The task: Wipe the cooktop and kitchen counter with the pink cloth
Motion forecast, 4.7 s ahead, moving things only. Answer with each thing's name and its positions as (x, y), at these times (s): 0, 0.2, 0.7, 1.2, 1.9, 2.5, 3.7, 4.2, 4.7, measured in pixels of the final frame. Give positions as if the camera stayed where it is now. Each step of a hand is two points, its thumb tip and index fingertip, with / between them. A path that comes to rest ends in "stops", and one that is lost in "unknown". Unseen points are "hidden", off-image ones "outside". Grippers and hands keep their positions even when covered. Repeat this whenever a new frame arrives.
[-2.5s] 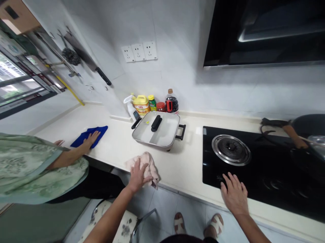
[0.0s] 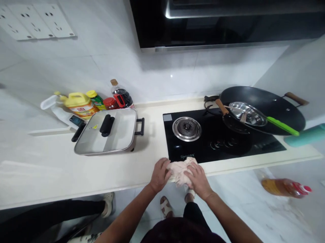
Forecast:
pink cloth: (181, 171) (200, 166) (180, 167) (229, 159) (212, 160) (271, 149) (266, 158) (246, 162) (242, 154)
left hand: (169, 171)/(170, 161) (173, 170)/(174, 161) (174, 167)/(174, 158) (178, 165)/(175, 156) (176, 163)/(173, 154) (205, 163)/(205, 155) stops
right hand: (186, 183)/(183, 173) (207, 178)/(204, 168) (181, 177)/(176, 169) (239, 171)/(233, 159) (222, 172)/(215, 161) (273, 146)/(273, 140) (268, 153)/(276, 158) (256, 158)/(261, 163) unknown

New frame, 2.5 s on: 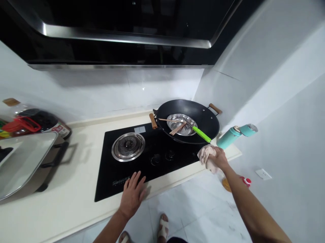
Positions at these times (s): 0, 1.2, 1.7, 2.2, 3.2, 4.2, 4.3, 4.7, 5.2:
pink cloth: (208, 157) (205, 167) (189, 176) (184, 168) (175, 152) (147, 157) (151, 155) (163, 146) (162, 154)
right hand: (208, 155)/(209, 148) (204, 163)/(214, 166) (194, 171)/(202, 174) unknown

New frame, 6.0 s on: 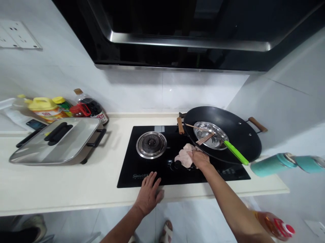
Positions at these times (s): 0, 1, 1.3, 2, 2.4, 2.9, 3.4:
pink cloth: (187, 156) (184, 185) (162, 184) (168, 179) (166, 156) (177, 149) (153, 173)
left hand: (160, 190)/(161, 179) (162, 191)/(161, 177) (158, 189)/(158, 175) (176, 183)/(174, 171) (167, 153)/(168, 143) (182, 152)/(181, 145) (157, 176)/(157, 166)
right hand: (190, 152)/(194, 153) (178, 183)/(177, 178) (159, 179)/(156, 174) (189, 178)/(188, 173) stops

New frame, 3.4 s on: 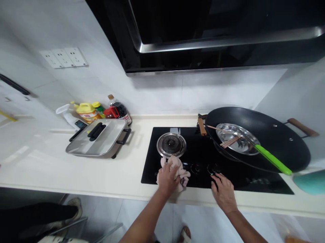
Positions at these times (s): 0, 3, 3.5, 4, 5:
pink cloth: (174, 172) (145, 130) (132, 160) (142, 135) (130, 167)
left hand: (177, 175)/(178, 165) (149, 131)/(147, 127) (133, 163)/(132, 155) (147, 132)/(145, 129) (133, 170)/(131, 162)

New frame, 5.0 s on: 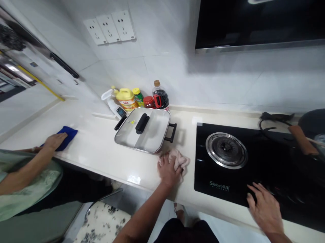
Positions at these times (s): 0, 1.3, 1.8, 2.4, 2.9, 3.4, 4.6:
pink cloth: (175, 164) (181, 196) (150, 185) (197, 201) (204, 204) (205, 201) (271, 220)
left hand: (180, 169)/(176, 158) (179, 210)/(177, 190) (144, 196)/(149, 180) (193, 205)/(198, 199) (195, 216)/(202, 201) (175, 176)/(173, 169) (175, 176)/(173, 170)
right hand: (249, 195)/(247, 187) (246, 192)/(244, 183) (247, 193)/(245, 183) (248, 191)/(245, 183) (197, 220)/(198, 199) (212, 212)/(205, 200) (285, 240)/(268, 213)

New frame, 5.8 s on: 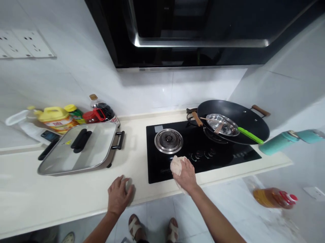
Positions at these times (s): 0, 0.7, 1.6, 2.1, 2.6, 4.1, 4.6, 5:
pink cloth: (178, 169) (144, 175) (155, 185) (240, 169) (227, 176) hidden (148, 193) (140, 195)
left hand: (130, 185)/(129, 180) (130, 186)/(130, 177) (131, 185)/(130, 176) (131, 183)/(130, 174) (131, 183)/(131, 174) (129, 185)/(132, 181) (152, 208)/(153, 189) (141, 209)/(148, 198)
right hand: (175, 173)/(181, 160) (142, 186)/(141, 170) (157, 199)/(155, 184) (232, 172)/(242, 171) (227, 172)/(234, 175) unknown

